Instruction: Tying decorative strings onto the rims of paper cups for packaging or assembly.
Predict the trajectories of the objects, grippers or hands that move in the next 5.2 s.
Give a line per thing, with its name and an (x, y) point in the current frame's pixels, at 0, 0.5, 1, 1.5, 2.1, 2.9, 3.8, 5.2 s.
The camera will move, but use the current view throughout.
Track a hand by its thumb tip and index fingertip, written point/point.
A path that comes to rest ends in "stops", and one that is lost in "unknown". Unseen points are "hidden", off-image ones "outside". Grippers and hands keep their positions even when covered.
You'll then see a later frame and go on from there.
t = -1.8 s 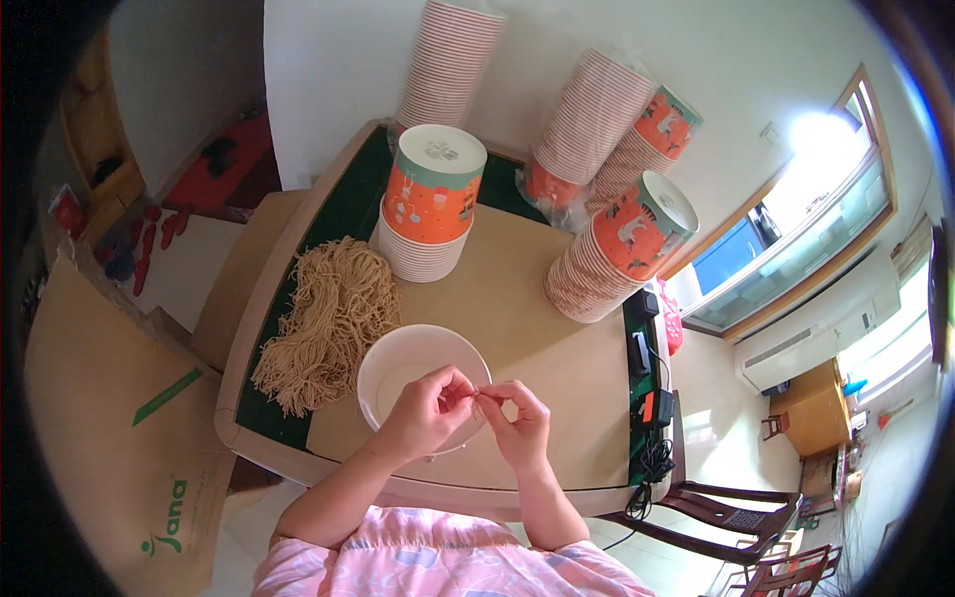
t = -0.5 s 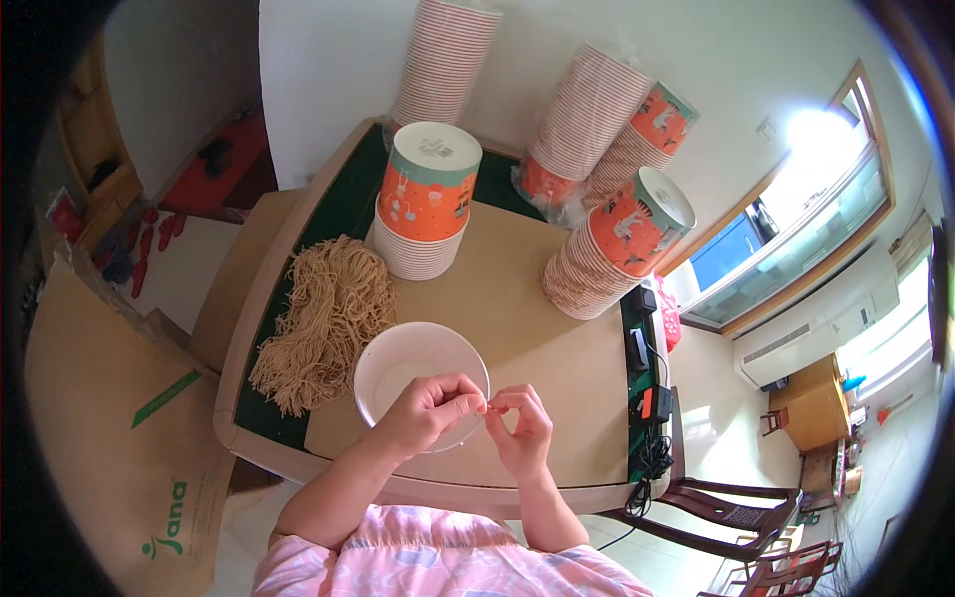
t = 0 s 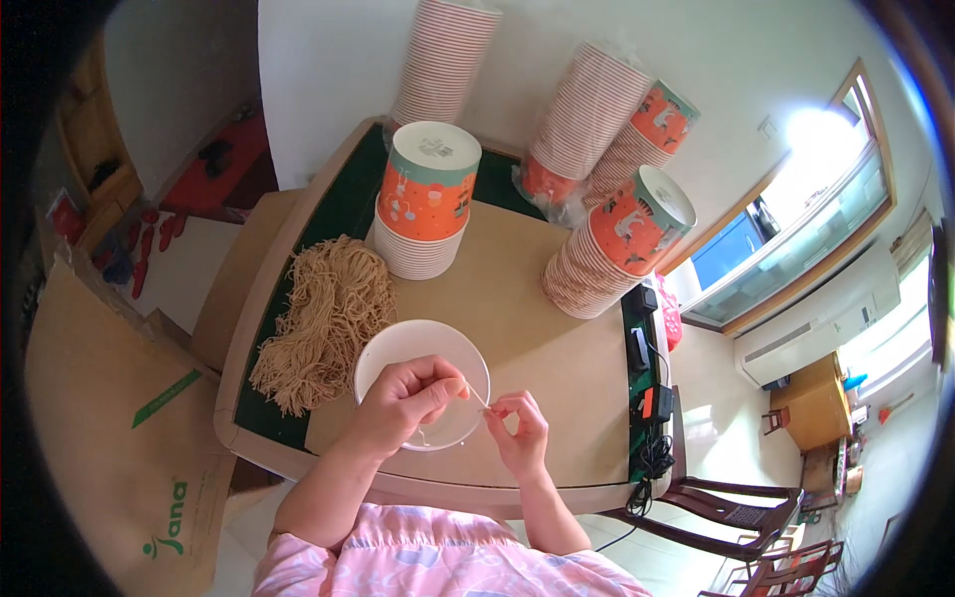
orange printed paper cup with white interior: (421, 381) (484, 355) stops
single beige twine string: (476, 394) (486, 349) (469, 362) (475, 377) (488, 383) (480, 374) (487, 370) (485, 366)
left hand: (456, 383)/(462, 395) (445, 388)/(469, 375) (454, 401)/(476, 393) (459, 428)/(472, 430) (490, 448)/(501, 424) (480, 418)/(477, 419) stops
right hand: (487, 413)/(493, 409) (533, 319)/(533, 315) (458, 441)/(452, 421) (545, 419)/(541, 408) (505, 418)/(499, 388) (489, 420)/(481, 411) (484, 429)/(477, 425) (481, 429)/(478, 427)

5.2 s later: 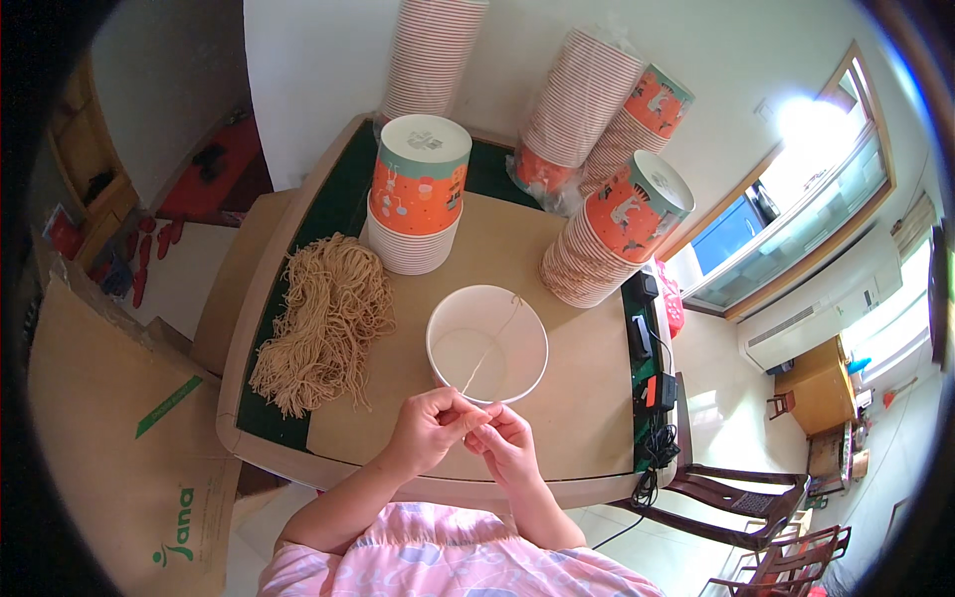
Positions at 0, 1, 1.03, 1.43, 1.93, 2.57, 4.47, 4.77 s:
single beige twine string: (482, 360) (488, 358) (488, 358) (490, 368) (500, 380) (499, 381) (478, 390) (479, 390)
left hand: (483, 418)/(478, 420) (457, 385)/(462, 370) (457, 384)/(461, 370) (487, 400)/(494, 381) (479, 386)/(486, 370) (495, 388)/(493, 383) (483, 385)/(498, 355) (481, 383)/(492, 368)
right hand: (480, 425)/(477, 422) (480, 418)/(480, 417) (480, 417)/(481, 417) (475, 449)/(475, 446) (465, 467)/(465, 466) (449, 481)/(446, 477) unknown

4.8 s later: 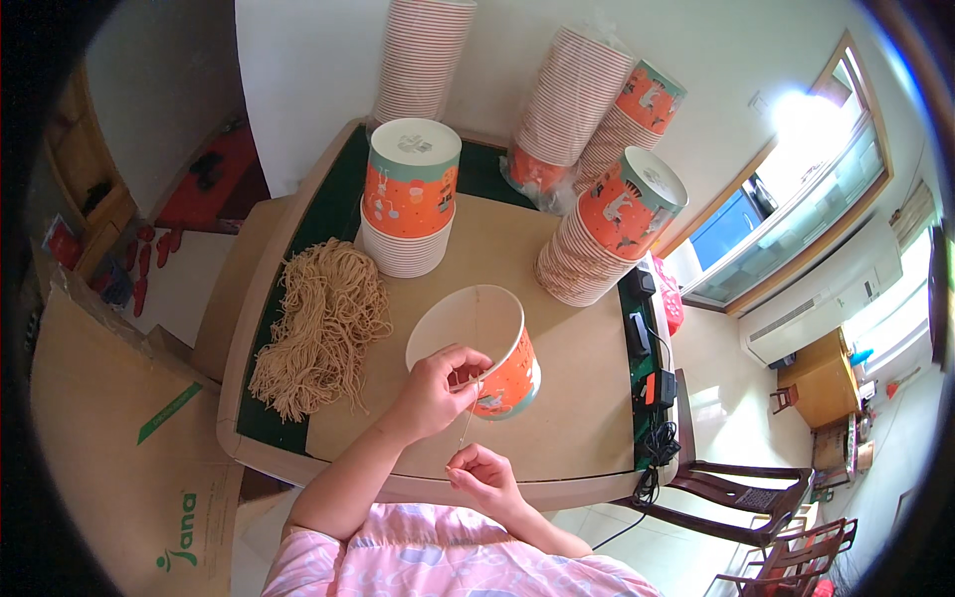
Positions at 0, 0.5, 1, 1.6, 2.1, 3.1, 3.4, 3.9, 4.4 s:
orange printed paper cup with white interior: (477, 351) (482, 331) (530, 332) (488, 320) (488, 323) (468, 336) (469, 329) (463, 326) (462, 340)
single beige twine string: (473, 391) (474, 375) (519, 379) (482, 384) (478, 375) (475, 397) (477, 393) (485, 359) (475, 385)
left hand: (475, 384)/(486, 369) (501, 388)/(491, 382) (499, 378)/(517, 358) (469, 363)/(472, 359) (479, 380)/(488, 358) (436, 372)/(440, 363) (428, 388)/(440, 349) (501, 380)/(504, 361) (474, 393)/(490, 376)

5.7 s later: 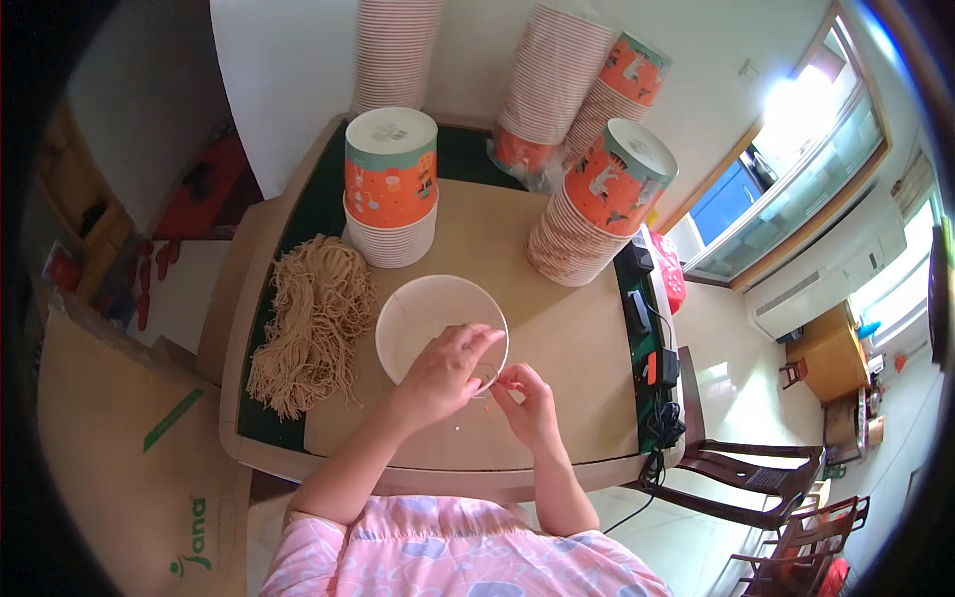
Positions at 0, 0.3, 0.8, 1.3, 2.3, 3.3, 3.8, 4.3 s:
single beige twine string: (485, 382) (484, 375) (483, 379) (395, 326) (417, 346) (417, 346) (413, 343) (487, 346)
left hand: (482, 368)/(496, 334) (480, 377)/(492, 346) (481, 378)/(482, 370) (466, 334)/(465, 324) (492, 369)/(489, 366) (493, 370)/(488, 370) (488, 360)/(485, 357) (478, 374)/(483, 366)
right hand: (491, 387)/(497, 383) (490, 386)/(496, 384) (489, 385)/(494, 383) (484, 358)/(486, 350) (513, 361)/(513, 348) (513, 367)/(513, 359) (518, 358)/(518, 354) (498, 353)/(496, 348)

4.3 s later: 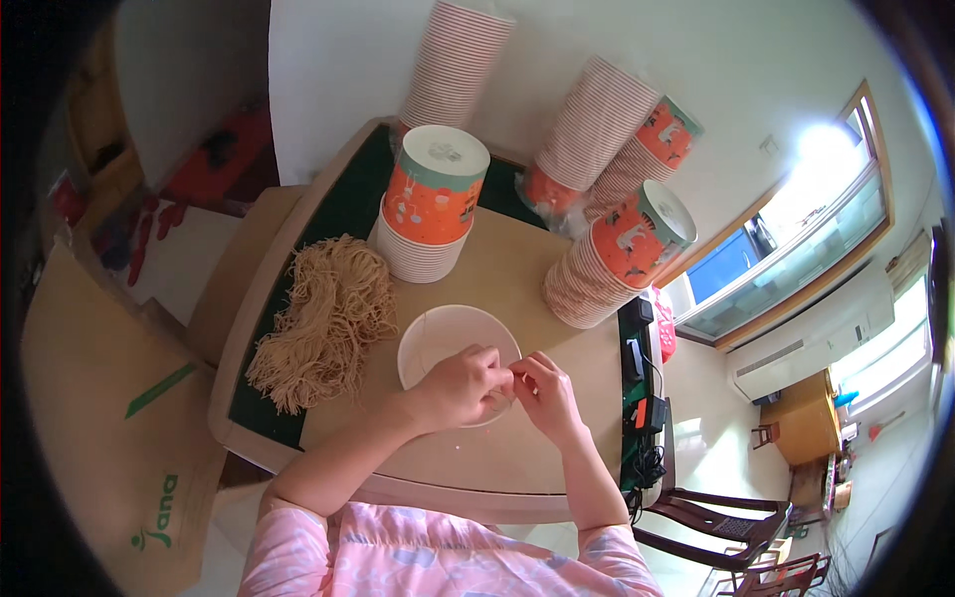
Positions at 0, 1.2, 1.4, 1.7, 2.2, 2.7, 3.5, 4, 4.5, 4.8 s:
single beige twine string: (504, 372) (437, 367) (438, 369) (434, 366) stops
left hand: (492, 397)/(499, 390) (486, 400)/(485, 399) (502, 408)/(496, 404) (507, 389)/(502, 391) (510, 386)/(507, 392) (509, 386)/(510, 389) (503, 392)/(500, 390) stops
right hand: (512, 380)/(511, 375) (515, 385)/(515, 382) (514, 388)/(514, 383) (514, 396)/(517, 391) (510, 394)/(518, 392) (514, 400)/(512, 389) (504, 393)/(507, 388) stops

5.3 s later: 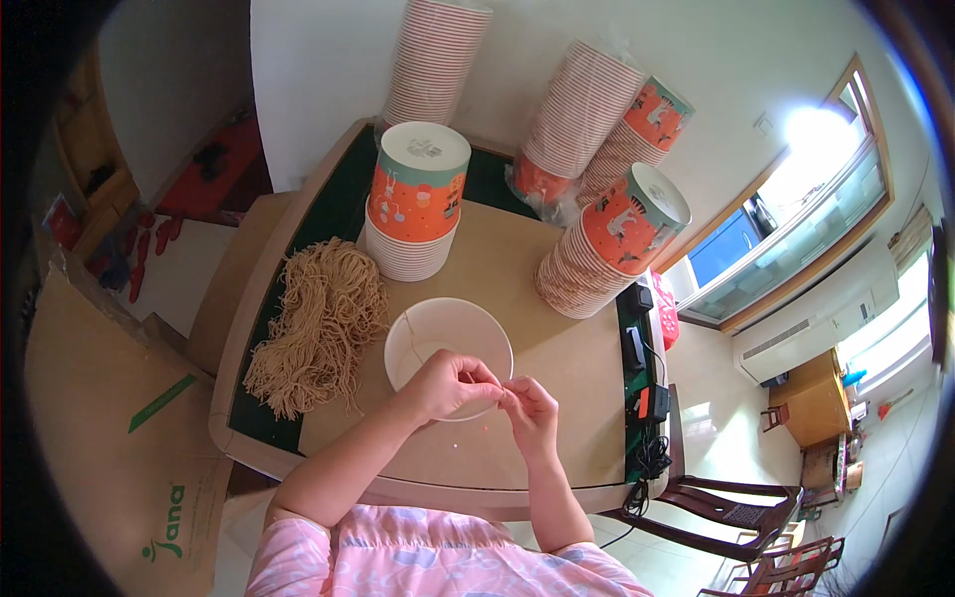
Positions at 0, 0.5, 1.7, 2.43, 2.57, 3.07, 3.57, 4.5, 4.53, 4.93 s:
orange printed paper cup with white interior: (449, 358) (449, 358) (447, 360) (434, 382) (432, 379) (433, 378) (434, 379) stops
single beige twine string: (419, 360) (419, 360) (420, 364) (473, 399) (470, 394) (476, 386) stops
left hand: (496, 395)/(495, 392) (496, 392)/(497, 390) (485, 384)/(486, 382) (471, 399)/(467, 394) (467, 394)/(464, 390) (470, 382)/(471, 380) (466, 384)/(466, 386) (474, 396)/(469, 399) (473, 394)/(468, 398) (473, 385)/(469, 389)
right hand: (499, 394)/(499, 392) (500, 393)/(497, 391) (491, 393)/(493, 387) (483, 402)/(486, 397) stops

